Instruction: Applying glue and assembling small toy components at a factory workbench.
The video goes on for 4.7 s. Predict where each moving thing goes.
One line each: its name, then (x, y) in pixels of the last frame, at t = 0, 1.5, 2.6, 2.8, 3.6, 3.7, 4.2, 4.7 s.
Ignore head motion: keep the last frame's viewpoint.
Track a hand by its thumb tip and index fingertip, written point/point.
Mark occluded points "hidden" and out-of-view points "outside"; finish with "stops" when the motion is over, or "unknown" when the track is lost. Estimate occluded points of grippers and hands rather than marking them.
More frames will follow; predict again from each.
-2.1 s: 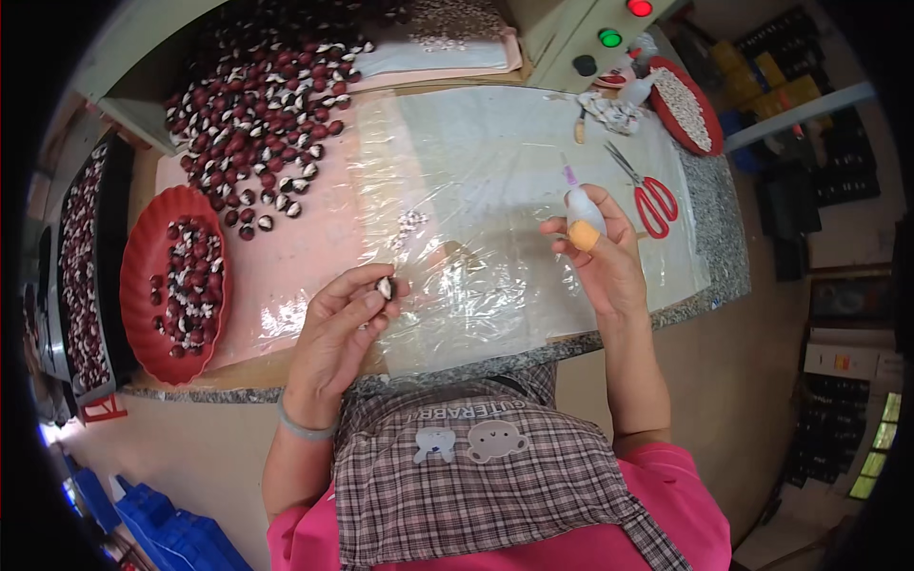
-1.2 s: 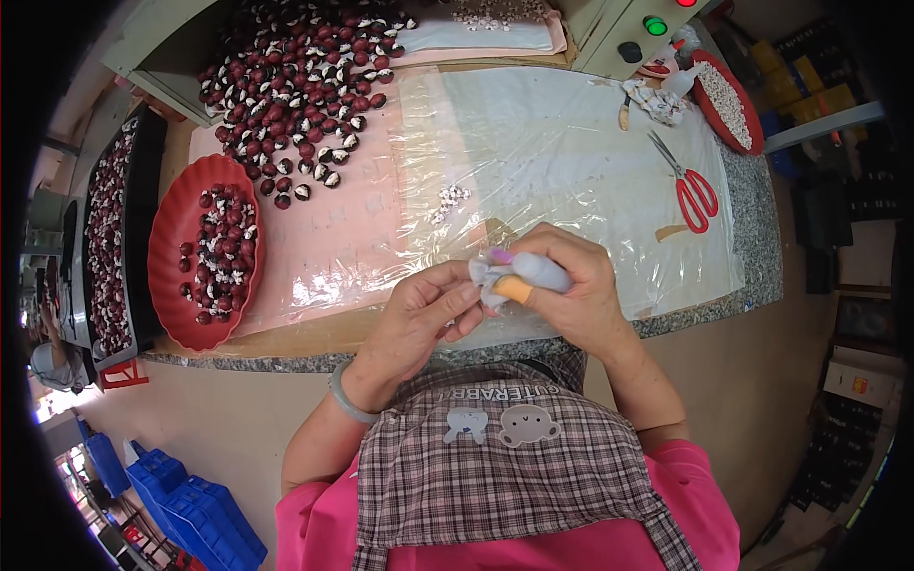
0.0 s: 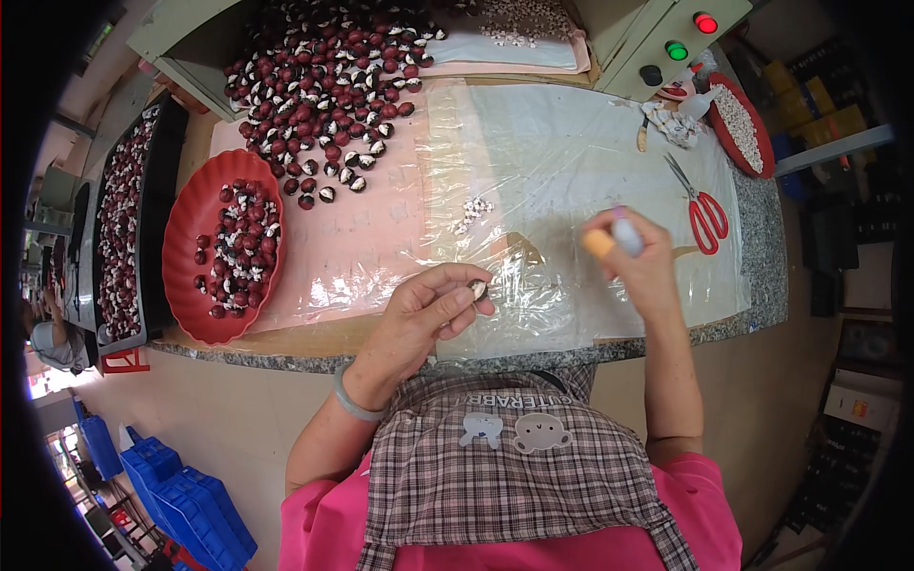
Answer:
glue bottle with purple nozzle: (626, 234) (524, 284) (534, 314) (528, 302) (549, 267) (551, 271) (531, 266) (561, 261)
maroon, black and white toy head: hidden hidden hidden hidden (353, 175) (357, 172) (431, 251) (452, 271)
left hand: (469, 289)/(490, 275) (461, 294)/(470, 264) (470, 304)/(482, 277) (462, 300)/(472, 271) (356, 185)/(345, 168) (359, 180)/(351, 163) (417, 249)/(440, 235) (438, 275)/(452, 251)
right hand: (592, 240)/(592, 229) (487, 290)/(490, 276) (486, 309)/(492, 293) (481, 300)/(486, 283) (508, 280)/(501, 269) (510, 281)/(503, 270) (525, 267)/(519, 247) (559, 263)/(570, 217)

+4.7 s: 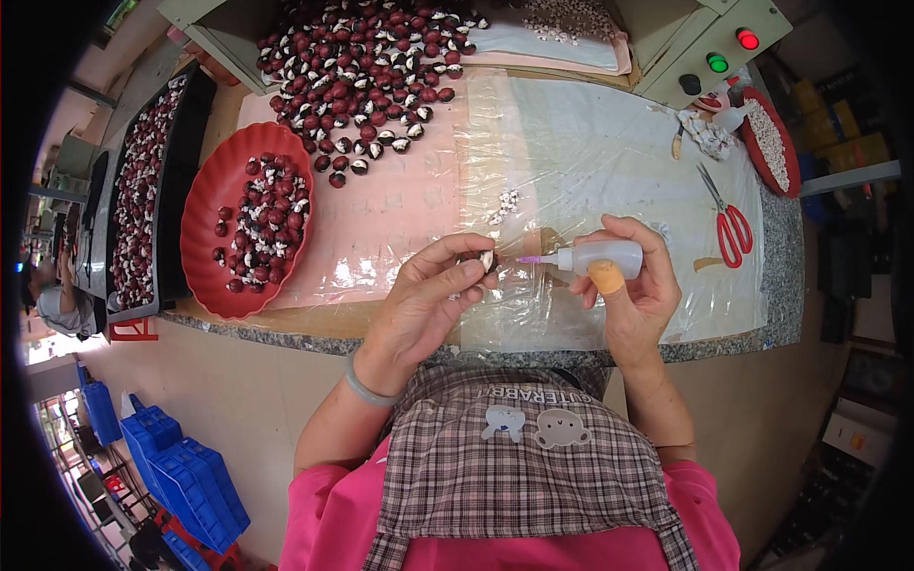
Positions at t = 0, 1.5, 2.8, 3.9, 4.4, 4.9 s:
glue bottle with purple nozzle: (597, 260) (578, 211) (559, 212) (541, 275) (564, 270) (572, 276)
tiny white toy body: hidden hidden (515, 231) (487, 269) hidden hidden
left hand: (472, 264)/(486, 241) (462, 272)/(477, 247) (468, 260)/(480, 240) (478, 281)/(484, 258) (294, 212)/(295, 180) (404, 155)/(407, 133)
right hand: (595, 262)/(608, 217) (566, 220)/(570, 204) (529, 241)/(526, 227) (500, 276)/(499, 267) (522, 279)/(517, 252) (532, 283)/(531, 258)

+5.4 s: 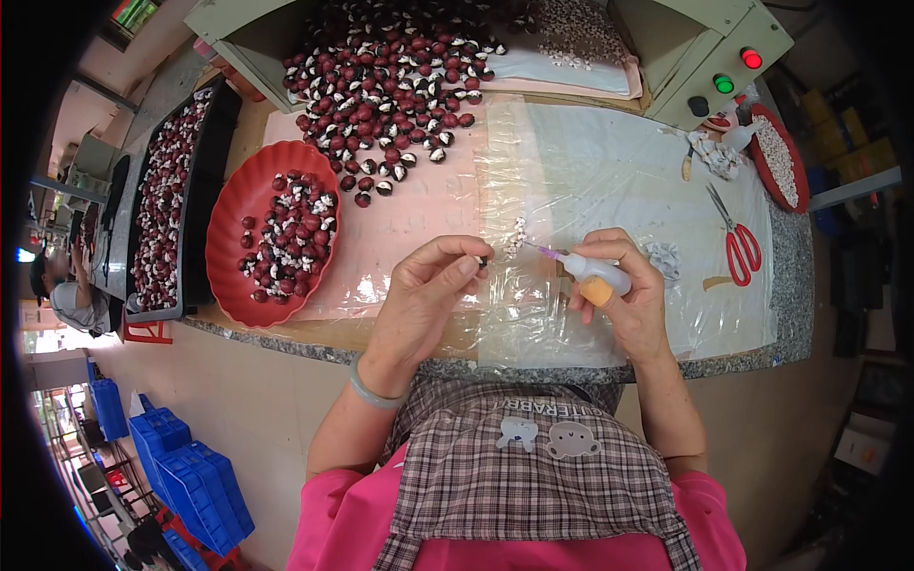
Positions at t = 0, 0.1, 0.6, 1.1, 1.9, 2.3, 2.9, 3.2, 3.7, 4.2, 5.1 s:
glue bottle with purple nozzle: (596, 273) (599, 275) (605, 290) (594, 297) (590, 233) (556, 219) (562, 211) (575, 249) (565, 290) (560, 297) (574, 290)
maroon, black and white toy head: (480, 261) (489, 269) (503, 284) (506, 286) (471, 279) (464, 276) (468, 274) (492, 276) (500, 284) (502, 286) hidden
tiny white toy body: hidden hidden hidden hidden hidden hidden (527, 221) (527, 263) (511, 286) (510, 287) hidden
left hand: (472, 262)/(481, 244) (479, 274)/(490, 253) (494, 294)/(504, 262) (500, 296)/(510, 267) (462, 284)/(474, 259) (455, 284)/(468, 259) (462, 284)/(472, 257) (485, 285)/(493, 260) (498, 298)/(502, 269) (506, 299)/(507, 271) (436, 164)/(435, 147)
right hand: (581, 281)/(587, 247) (580, 284)/(592, 243) (596, 299)/(614, 245) (578, 307)/(601, 256) (581, 251)/(586, 218) (539, 223)/(537, 212) (536, 227)/(529, 219) (538, 265)/(531, 253) (523, 292)/(526, 280) (518, 294)/(519, 284) (535, 296)/(533, 275)

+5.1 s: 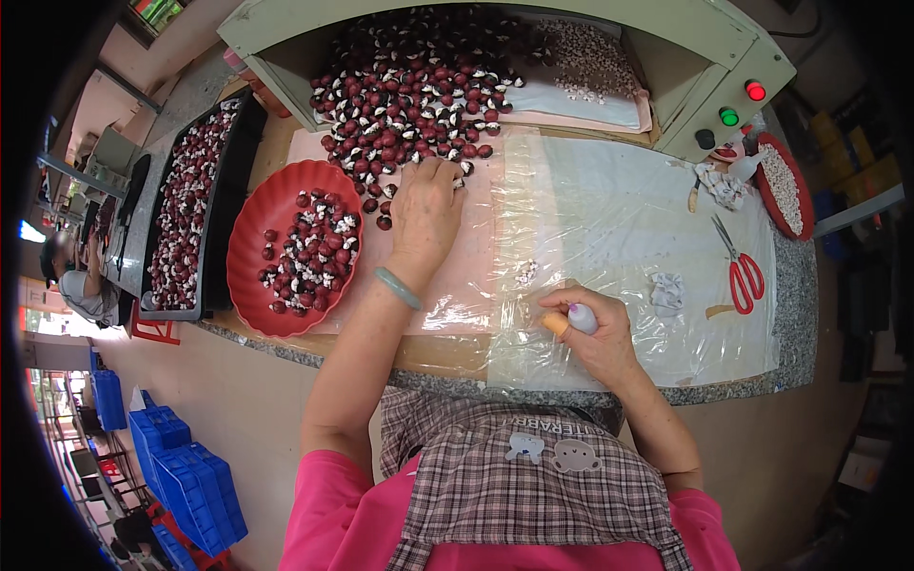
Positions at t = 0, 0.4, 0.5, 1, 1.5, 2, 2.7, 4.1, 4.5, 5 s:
glue bottle with purple nozzle: (581, 317) (586, 299) (588, 293) (619, 291) (609, 313) (601, 317) (598, 271) (570, 315) (564, 326) (577, 345)
maroon, black and white toy head: hidden (471, 223) (475, 248) (518, 300) (513, 309) (501, 305) (484, 300) (508, 313) (513, 316) (521, 323)
left hand: (455, 191)/(455, 175) (464, 227)/(470, 212) (466, 253)/(478, 236) (505, 306)/(518, 281) (504, 314)/(517, 291) unknown
right hand: (544, 322)/(543, 302) (564, 307)/(582, 277) (570, 309)/(580, 281) (597, 298)/(611, 271) (596, 322)/(612, 273) (584, 328)/(604, 276) (590, 289)/(603, 265) (531, 322)/(532, 312) (529, 328)/(537, 320) (536, 335)/(544, 325)

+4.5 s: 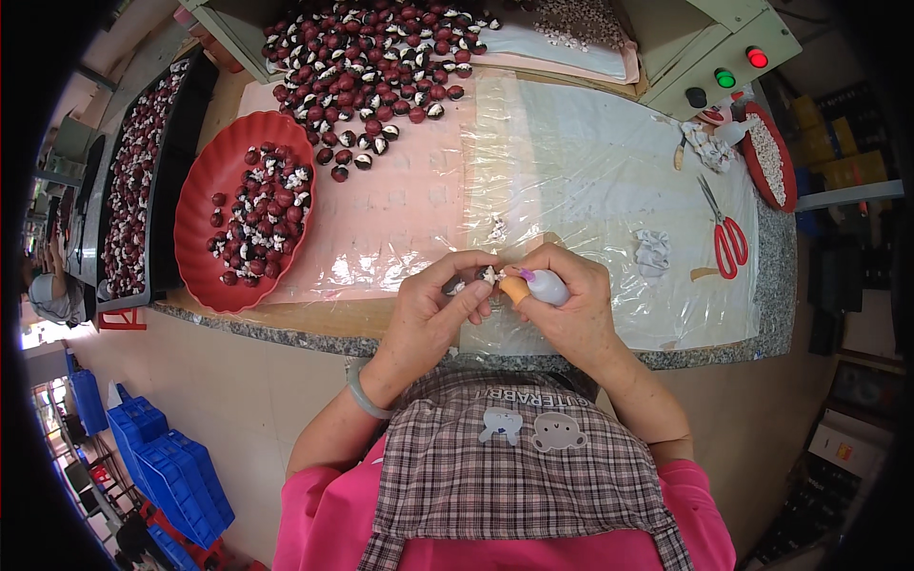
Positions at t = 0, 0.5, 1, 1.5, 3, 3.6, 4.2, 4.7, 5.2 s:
glue bottle with purple nozzle: (546, 285) (561, 306) (555, 310) (574, 277) (603, 250) (601, 276) (598, 277) (560, 230) (517, 222)
maroon, black and white toy head: hidden hidden hidden hidden (491, 263) (498, 270) (497, 271) (435, 258) (441, 265)
left hand: (484, 285)/(495, 263) (494, 294)/(505, 265) (493, 294)/(506, 271) (437, 138)/(439, 134) (480, 265)/(493, 243) (486, 272)/(503, 249) (485, 274)/(503, 252) (424, 264)/(438, 237) (430, 271)/(441, 244)
right hand: (506, 287)/(515, 278) (514, 295)/(523, 285) (512, 302)/(516, 287) (530, 278)/(531, 255) (597, 252)/(604, 219) (592, 285)/(609, 233) (581, 284)/(602, 240) (541, 239)/(541, 206) (505, 231)/(507, 213)

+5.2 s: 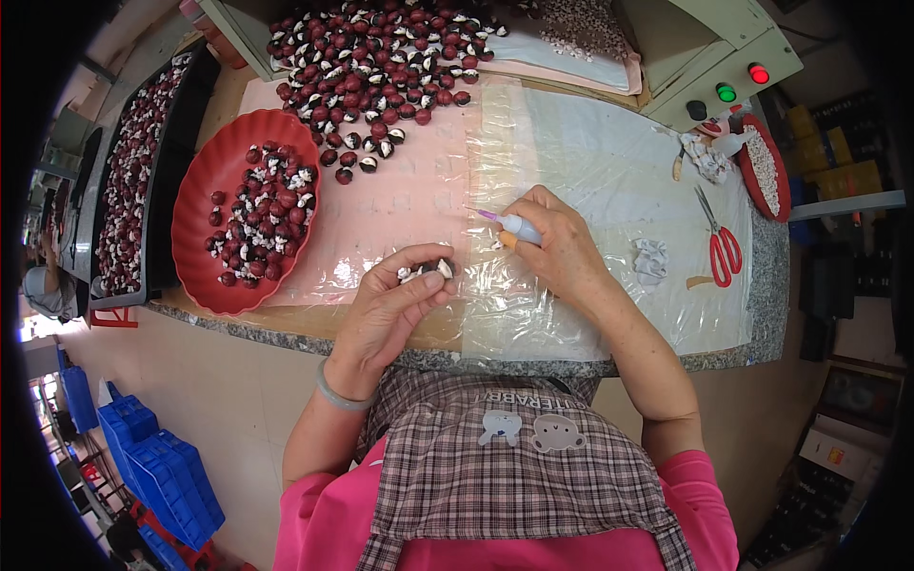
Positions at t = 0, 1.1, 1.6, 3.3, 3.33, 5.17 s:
glue bottle with purple nozzle: (520, 228) (540, 291) (552, 284) (580, 283) (581, 282) (601, 274)
maroon, black and white toy head: (446, 268) (484, 283) (375, 229) hidden hidden hidden
tiny white toy body: hidden (491, 283) (382, 229) hidden hidden hidden
left hand: (435, 275)/(446, 248) (483, 289)/(493, 268) (369, 240)/(374, 216) (405, 166)/(416, 138) (399, 174)/(410, 149) (485, 282)/(490, 254)
right hand: (508, 237)/(510, 219) (504, 294)/(509, 282) (505, 296)/(504, 257) (542, 286)/(542, 265) (544, 285)/(544, 263) (591, 281)/(602, 236)

